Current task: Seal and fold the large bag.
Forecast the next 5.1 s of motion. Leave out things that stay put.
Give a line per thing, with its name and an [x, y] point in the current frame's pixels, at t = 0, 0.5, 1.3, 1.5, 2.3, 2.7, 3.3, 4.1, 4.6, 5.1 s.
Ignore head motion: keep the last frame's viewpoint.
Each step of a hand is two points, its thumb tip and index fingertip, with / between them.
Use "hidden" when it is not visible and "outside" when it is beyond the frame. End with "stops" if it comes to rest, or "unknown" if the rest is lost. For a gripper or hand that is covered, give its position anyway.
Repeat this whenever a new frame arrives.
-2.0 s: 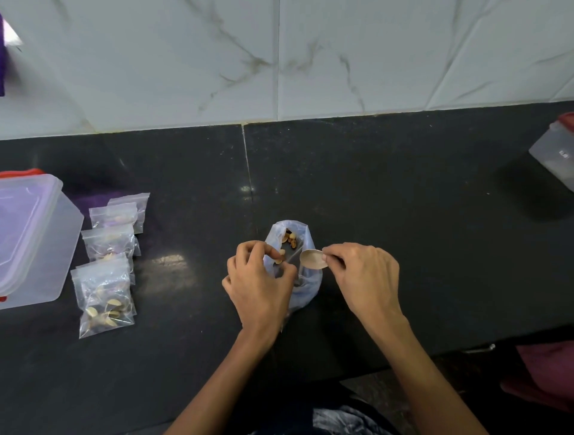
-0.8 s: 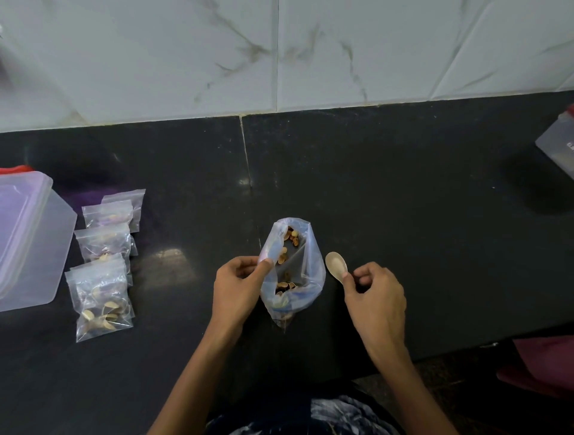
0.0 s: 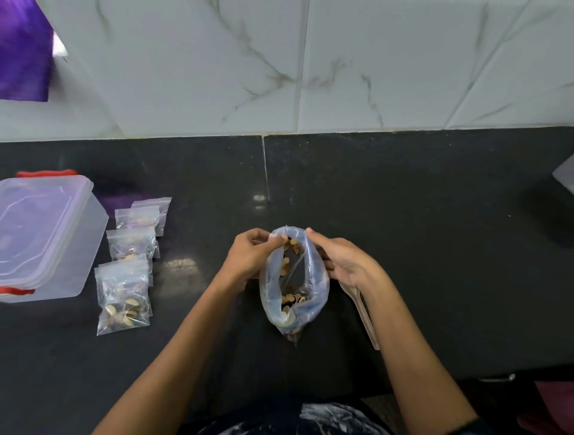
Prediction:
large clear zip bag of nuts with blue seal: [294, 282] [289, 280] [282, 278] [280, 279] [283, 291] [284, 292] [281, 287] [281, 295] [289, 292] [288, 287]
left hand: [286, 234]/[279, 241] [274, 234]/[267, 230] [271, 260]/[258, 266] [263, 288]/[260, 288] [270, 289]/[277, 291] [275, 289]/[269, 285] [294, 321]/[280, 308] [261, 262]/[253, 268] [274, 248]/[277, 254] [293, 258]/[275, 253]
right hand: [303, 232]/[297, 250] [302, 237]/[310, 236] [296, 266]/[307, 270] [300, 285]/[305, 280] [301, 283]/[304, 278] [285, 290]/[310, 261] [278, 308]/[307, 258] [285, 248]/[290, 257] [286, 244]/[280, 260] [289, 249]/[288, 244]

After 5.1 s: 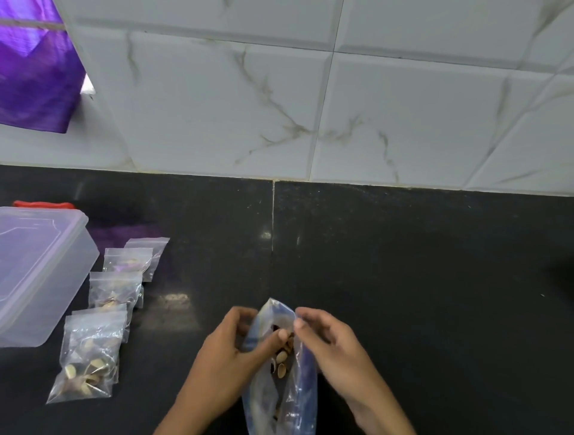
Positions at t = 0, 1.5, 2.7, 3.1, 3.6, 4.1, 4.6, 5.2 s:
large clear zip bag of nuts with blue seal: [281, 370] [270, 394] [271, 404] [271, 404] [287, 422] [283, 413] [274, 408] [270, 392]
left hand: [291, 334]/[271, 321] [240, 390]/outside [245, 364]/[244, 374] [249, 320]/[237, 333] [254, 329]/[262, 328] [251, 331]/[246, 335] [238, 353]/[221, 381] [232, 404]/outside
right hand: [288, 320]/[287, 311] [300, 402]/[314, 390] [297, 368]/[296, 363] [294, 311]/[287, 335] [263, 335]/[267, 326] [283, 334]/[288, 332] [300, 357]/[301, 350] [313, 412]/[319, 386]

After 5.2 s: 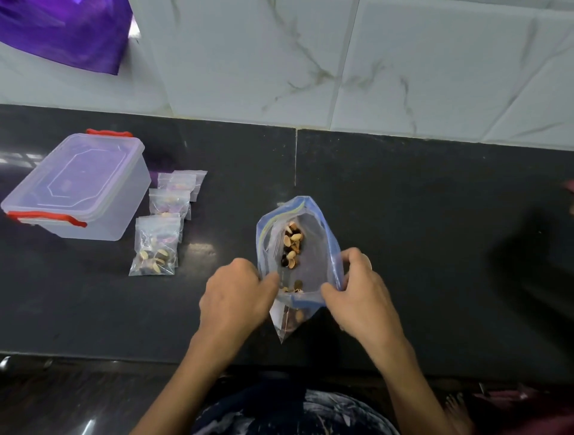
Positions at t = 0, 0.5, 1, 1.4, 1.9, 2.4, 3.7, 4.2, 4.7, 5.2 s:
large clear zip bag of nuts with blue seal: [297, 262] [298, 280] [297, 275] [303, 275] [300, 282] [300, 270] [292, 261] [265, 274] [270, 268] [274, 289]
left hand: [269, 268]/[256, 295] [284, 280]/[261, 311] [286, 219]/[292, 241] [291, 228]/[293, 232] [292, 211]/[287, 217] [278, 238]/[288, 231] [283, 265]/[282, 264] [280, 315]/[268, 299] [274, 303]/[262, 279] [268, 222]/[270, 231]
right hand: [328, 278]/[333, 261] [295, 283]/[313, 277] [312, 209]/[298, 229] [308, 223]/[306, 226] [302, 220]/[309, 223] [309, 252]/[309, 239] [323, 293]/[322, 258] [293, 312]/[301, 283] [275, 317]/[290, 285] [294, 196]/[279, 234]

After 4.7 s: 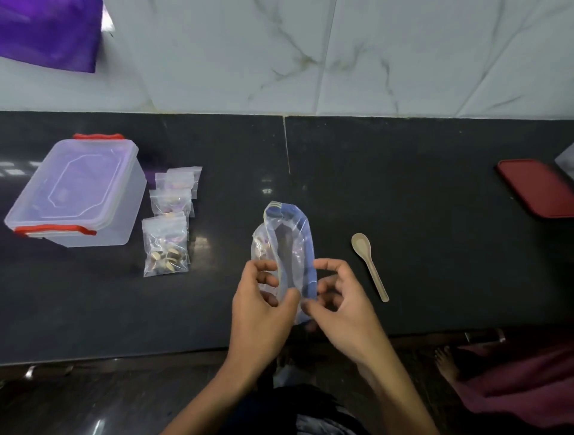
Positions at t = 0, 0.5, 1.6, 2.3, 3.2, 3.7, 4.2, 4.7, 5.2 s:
large clear zip bag of nuts with blue seal: [286, 256] [288, 274] [296, 236] [290, 227] [281, 217] [278, 231] [282, 221] [271, 225] [284, 235]
left hand: [294, 286]/[281, 266] [276, 213]/[278, 221] [287, 200]/[287, 194] [264, 198]/[254, 189] [263, 227]/[270, 220] [288, 269]/[279, 265] [291, 263]/[284, 255] [301, 252]/[292, 275] [254, 209]/[248, 206]
right hand: [296, 298]/[307, 268] [298, 187]/[286, 223] [303, 203]/[300, 191] [305, 221]/[316, 189] [306, 237]/[308, 215] [298, 264]/[313, 236] [295, 261]/[302, 233] [295, 258]/[295, 228] [319, 236]/[309, 223]

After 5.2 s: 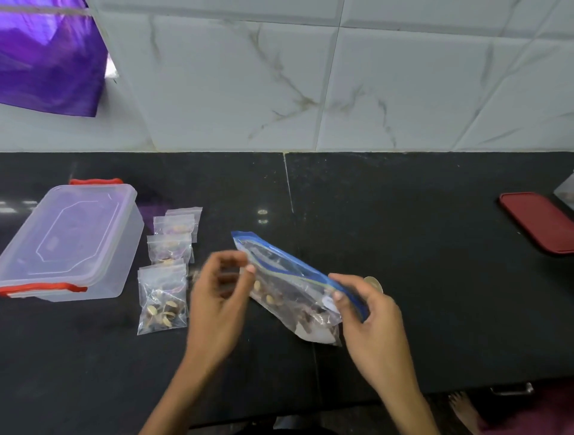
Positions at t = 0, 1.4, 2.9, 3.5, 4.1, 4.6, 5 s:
large clear zip bag of nuts with blue seal: [296, 291] [309, 267] [285, 248] [277, 255] [265, 228] [281, 218] [283, 216]
left hand: [263, 264]/[256, 261] [269, 239]/[268, 220] [303, 297]/[296, 276] [334, 291]/[335, 285] [230, 228]/[165, 193] [212, 195]/[224, 194] [208, 197]/[218, 204]
right hand: [333, 291]/[323, 278] [274, 225]/[276, 223] [333, 214]/[331, 214] [331, 199]/[326, 204] [314, 233]/[318, 187] [335, 182]/[338, 180] [342, 171]/[347, 169]

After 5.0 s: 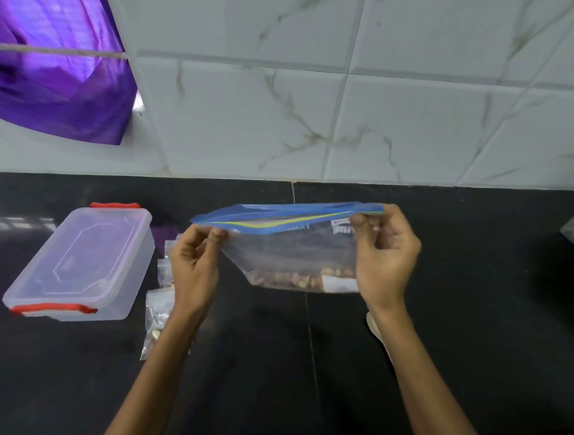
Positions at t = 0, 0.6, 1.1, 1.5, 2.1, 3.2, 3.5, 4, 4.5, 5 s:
large clear zip bag of nuts with blue seal: [291, 248] [299, 274] [302, 283] [302, 283] [294, 278] [288, 285] [292, 295] [292, 296] [289, 296] [290, 309]
left hand: [221, 226]/[230, 233] [248, 242]/[250, 240] [252, 247]/[241, 215] [255, 246]/[259, 248] [257, 245]/[258, 252] [267, 247]/[264, 252] [280, 266]/[258, 277] [276, 270]/[261, 280] [282, 275]/[260, 283] [314, 324]/[278, 287]
right hand: [349, 208]/[354, 207] [353, 231]/[372, 215] [252, 241]/[259, 239] [260, 241]/[261, 237] [272, 243]/[275, 236] [323, 250]/[324, 255] [327, 270]/[324, 272] [333, 270]/[329, 270] [309, 262]/[305, 270] [304, 276]/[308, 304]

